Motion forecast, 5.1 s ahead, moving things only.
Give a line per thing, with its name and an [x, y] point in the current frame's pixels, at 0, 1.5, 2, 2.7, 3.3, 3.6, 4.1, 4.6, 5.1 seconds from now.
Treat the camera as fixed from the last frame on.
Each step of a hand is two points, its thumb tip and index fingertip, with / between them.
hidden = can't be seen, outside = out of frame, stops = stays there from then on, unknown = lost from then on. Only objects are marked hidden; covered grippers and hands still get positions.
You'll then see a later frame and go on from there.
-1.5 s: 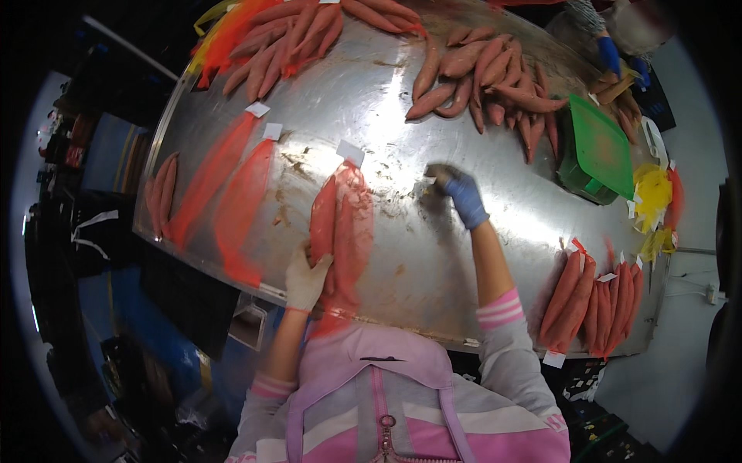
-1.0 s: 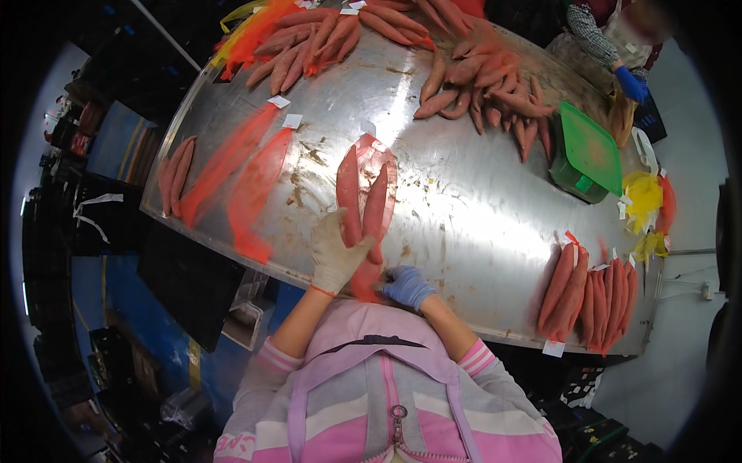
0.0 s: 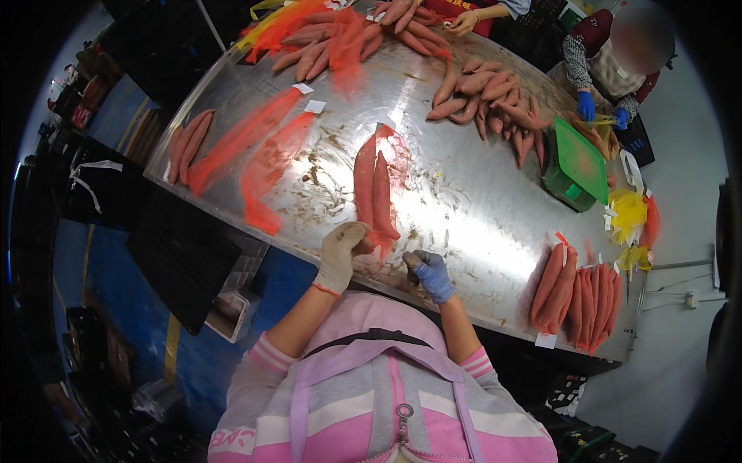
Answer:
long red sweet potato: [364, 183] [364, 183] [364, 183] [353, 197] [394, 200] [375, 238] [363, 249] [389, 239] [376, 227]
long red sweet potato: [383, 198] [391, 198] [391, 194] [392, 182] [415, 190] [398, 224] [394, 231] [430, 242] [425, 232]
red mesh bag with white label: [381, 191] [381, 199] [382, 198] [389, 195] [418, 204] [402, 232] [395, 238] [263, 212] [249, 173]
left hand: [358, 227]/[367, 230] [428, 258]/[429, 255] [427, 256]/[427, 253] [436, 259]/[437, 255] [392, 211]/[379, 202] [355, 185]/[374, 188] [324, 175]/[338, 176] [189, 128]/[196, 128] [258, 86]/[253, 83]
right hand: [405, 254]/[409, 269] [386, 244]/[394, 217] [389, 224]/[397, 200] [386, 206]/[389, 173] [421, 234]/[419, 197] [391, 230]/[389, 193] [378, 233]/[375, 198] [412, 247]/[420, 211] [405, 233]/[424, 199]

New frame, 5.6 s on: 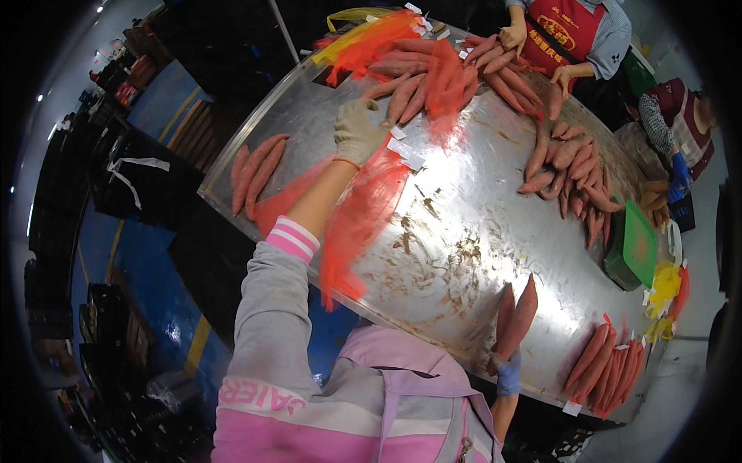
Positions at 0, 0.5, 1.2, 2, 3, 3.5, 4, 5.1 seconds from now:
long red sweet potato: [504, 317] [499, 302] stops
long red sweet potato: [519, 319] [524, 310] [514, 347] [519, 335] [507, 334] stops
left hand: [386, 127]/[374, 105] [430, 219]/[432, 193] [465, 295]/[474, 301] [477, 301]/[488, 306] [483, 308]/[476, 314] [475, 301]/[480, 303] [492, 319]/[486, 314] [487, 312]/[491, 306]
right hand: [492, 360]/[504, 336] [510, 326]/[528, 318] [546, 360]/[507, 348] [529, 344]/[519, 353] [532, 346]/[506, 341] [528, 349]/[509, 346] [522, 351]/[509, 346] [516, 349]/[510, 339]

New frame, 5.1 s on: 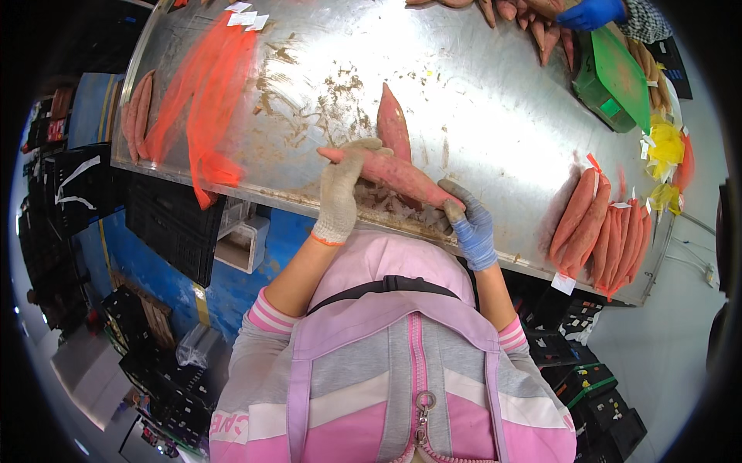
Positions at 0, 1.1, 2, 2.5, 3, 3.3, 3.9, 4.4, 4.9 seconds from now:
long red sweet potato: [394, 132] [394, 132] [394, 132] [397, 135] [398, 145] [398, 157] [407, 162] [407, 155] [273, 103]
long red sweet potato: [394, 175] [433, 134] outside stops
left hand: [355, 151]/[377, 144] [356, 143]/[368, 152] [364, 142]/[371, 147] [370, 145]/[376, 145] [395, 156]/[387, 133] [384, 150]/[382, 135] [365, 142]/[388, 150] [421, 181]/[412, 166] [329, 132]/[310, 108]
right hand: [447, 201]/[442, 187] [473, 181]/[448, 181] outside [390, 182]/[413, 138] [420, 198]/[429, 154] [432, 215]/[438, 174] [426, 217]/[428, 191] [425, 215]/[417, 199] [404, 206]/[405, 175]

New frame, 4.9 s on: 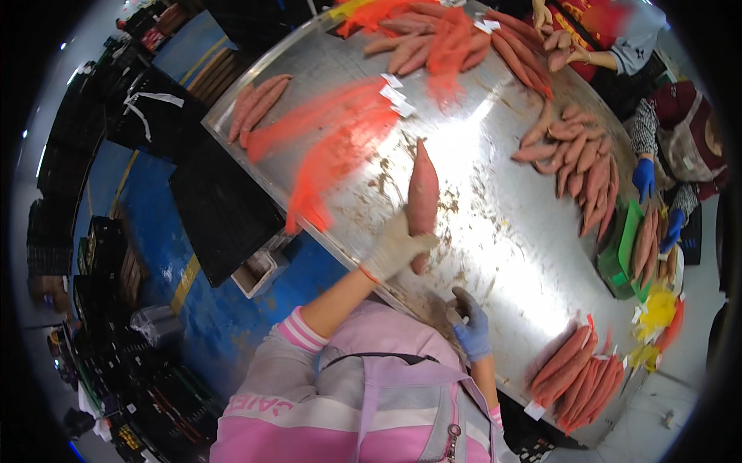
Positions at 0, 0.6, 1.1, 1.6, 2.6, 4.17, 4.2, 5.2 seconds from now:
long red sweet potato: [422, 204] [283, 107] [276, 112] [307, 115] [306, 134] stops
empty red mesh bag with white label: [311, 116] [311, 116] [327, 113] [338, 119] stops
red mesh bag packed with sweet potatoes: [563, 366] [563, 366] [563, 366] [563, 366] [538, 335] [487, 288] [488, 292] [497, 302]
left hand: [433, 240]/[421, 211] [273, 122]/[268, 105] [314, 134]/[308, 119] [307, 120]/[300, 109] [453, 265]/[461, 246] [427, 284]/[420, 285] [428, 286]/[420, 287] [426, 284]/[426, 278]
right hand: [448, 314]/[457, 292] [442, 306]/[447, 295] [431, 301]/[437, 292] [451, 303]/[459, 291] [515, 350]/[539, 340] [476, 267]/[485, 268] [478, 271]/[485, 274] [435, 285]/[439, 280]

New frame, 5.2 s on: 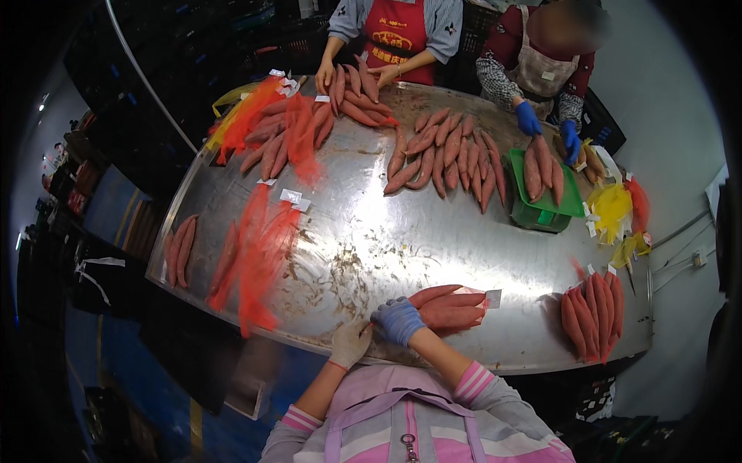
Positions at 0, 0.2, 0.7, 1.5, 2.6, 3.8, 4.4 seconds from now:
red mesh bag packed with sweet potatoes: [438, 310] [439, 311] [440, 311] [427, 313] [419, 316] stops

